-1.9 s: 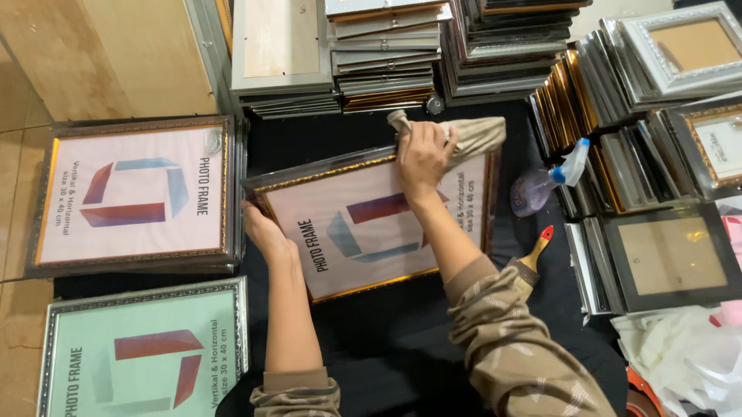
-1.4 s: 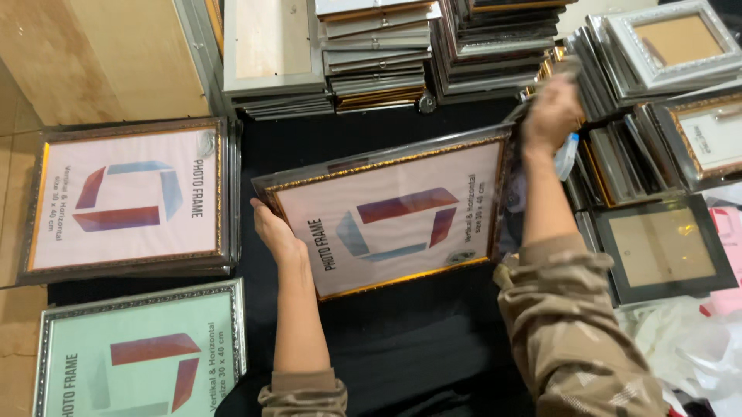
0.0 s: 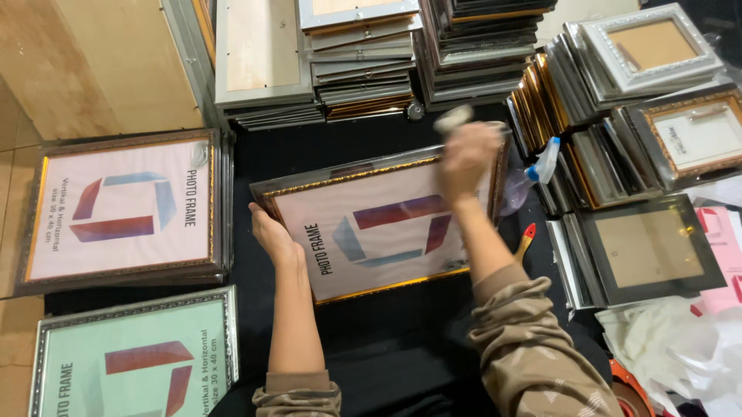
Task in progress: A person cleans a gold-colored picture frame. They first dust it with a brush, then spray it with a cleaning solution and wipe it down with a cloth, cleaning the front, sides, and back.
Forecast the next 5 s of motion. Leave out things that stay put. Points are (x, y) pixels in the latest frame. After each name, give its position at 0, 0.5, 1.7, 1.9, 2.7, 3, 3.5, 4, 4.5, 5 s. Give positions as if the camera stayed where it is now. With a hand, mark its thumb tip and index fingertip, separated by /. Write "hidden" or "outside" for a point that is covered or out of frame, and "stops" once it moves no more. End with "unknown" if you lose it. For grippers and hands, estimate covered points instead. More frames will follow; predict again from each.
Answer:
gold-trimmed picture frame: (388, 224) (386, 230) (382, 238) (380, 241) (387, 238) (398, 234) (382, 242) (376, 249) (377, 242) (393, 235)
beige wiping cloth: (461, 122) (506, 146) (283, 133) (278, 133) (280, 140) (315, 120) (285, 144) (446, 140) (479, 66) (366, 132)
left hand: (258, 200)/(272, 194) (254, 208)/(265, 205) (293, 247)/(274, 240) (262, 179)/(268, 177) (255, 184)/(291, 184) (277, 167)/(312, 173) (257, 188)/(291, 190) (256, 190)/(289, 195) (258, 193)/(291, 196) (277, 169)/(305, 173)
right hand: (456, 138)/(457, 134) (516, 138)/(510, 144) (269, 149)/(285, 141) (267, 154)/(282, 143) (292, 150)/(289, 135) (334, 124)/(333, 114) (300, 148)/(301, 143) (406, 127)/(410, 128) (497, 55)/(481, 64) (343, 137)/(341, 124)

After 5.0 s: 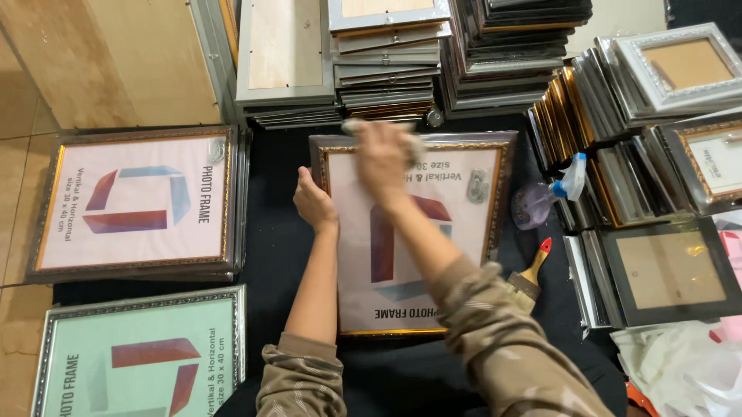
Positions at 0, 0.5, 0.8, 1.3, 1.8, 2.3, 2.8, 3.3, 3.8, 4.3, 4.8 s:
gold-trimmed picture frame: (412, 241) (408, 243) (410, 240) (414, 241) (414, 242) (407, 245) (407, 246) (388, 240) (399, 233) (401, 248) (406, 246)
beige wiping cloth: (388, 134) (459, 140) (310, 133) (482, 125) (403, 130) (511, 194) (505, 139) (488, 237) (437, 151) (435, 168) (267, 182)
left hand: (299, 168)/(325, 173) (295, 171)/(325, 177) (293, 171)/(325, 182) (301, 169)/(329, 173) (299, 172)/(325, 179) (299, 174)/(316, 185) (298, 176)/(314, 190) (271, 195)/(271, 193) (284, 293)/(295, 301) (284, 264)/(270, 266) (265, 199)/(285, 199)
right hand: (365, 138)/(364, 125) (461, 135)/(461, 128) (314, 145)/(324, 133) (484, 126)/(487, 127) (412, 139)/(412, 132) (505, 202)/(514, 198) (510, 126)/(514, 130) (477, 229)/(489, 227) (425, 153)/(440, 147) (426, 158)/(438, 165) (282, 184)/(287, 185)

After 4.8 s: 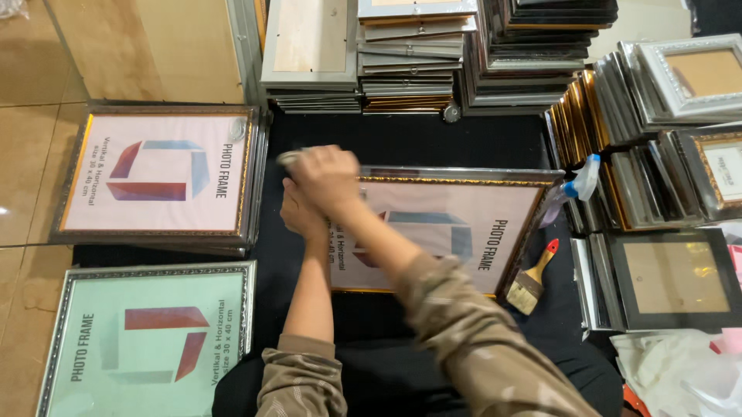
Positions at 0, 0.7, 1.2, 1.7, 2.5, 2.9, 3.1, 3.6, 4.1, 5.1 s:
gold-trimmed picture frame: (417, 235) (416, 236) (413, 237) (415, 237) (409, 237) (408, 229) (409, 210) (428, 215) (415, 225) (418, 229)
beige wiping cloth: (291, 160) (344, 160) (512, 169) (306, 163) (539, 165) (511, 223) (522, 152) (433, 98) (394, 118) (385, 114)
left hand: (285, 180)/(304, 181) (285, 185)/(302, 186) (285, 185)/(305, 190) (280, 184)/(306, 192) (282, 185)/(298, 187) (276, 196)/(289, 194) (276, 227)/(274, 227) (327, 311)/(336, 306) (317, 234)/(323, 242) (306, 162)/(338, 174)
right hand: (305, 163)/(309, 164) (361, 162)/(362, 161) (519, 158)/(523, 164) (300, 170)/(304, 165) (564, 164)/(563, 167) (530, 194)/(527, 206) (529, 138)/(526, 149) (425, 91)/(439, 101) (389, 117)/(401, 116) (379, 105)/(389, 118)

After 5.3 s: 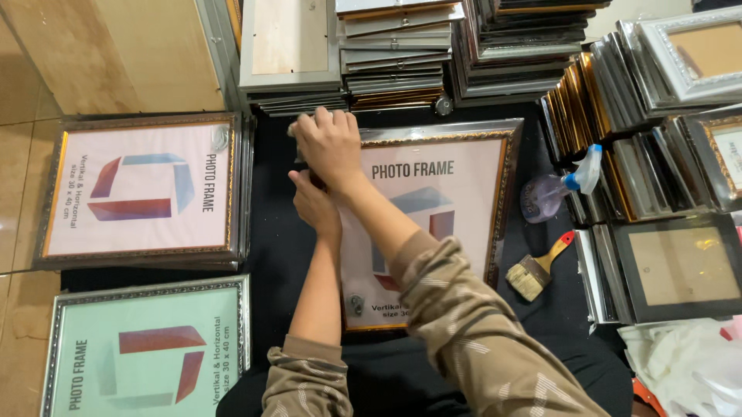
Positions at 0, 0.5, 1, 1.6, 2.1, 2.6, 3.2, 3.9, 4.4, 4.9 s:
gold-trimmed picture frame: (414, 234) (416, 234) (420, 235) (412, 240) (411, 244) (412, 244) (394, 245) (412, 178) (428, 206) (428, 213)
beige wiping cloth: (299, 132) (454, 115) (402, 114) (519, 167) (509, 142) (499, 207) (482, 288) (542, 170) (467, 186) (374, 179)
left hand: (286, 173)/(324, 182) (302, 167)/(333, 177) (302, 168)/(335, 174) (295, 176)/(325, 183) (293, 179)/(318, 186) (297, 177)/(316, 180) (291, 188)/(304, 199) (279, 183)/(290, 178) (271, 214)/(263, 205) (292, 212)/(269, 197)
right hand: (295, 126)/(311, 130) (450, 109)/(453, 121) (402, 128)/(405, 128) (507, 175)/(516, 177) (503, 147)/(519, 145) (512, 189)/(505, 204) (468, 268)/(477, 269) (501, 195)/(515, 169) (460, 205)/(462, 182) (354, 225)/(372, 200)

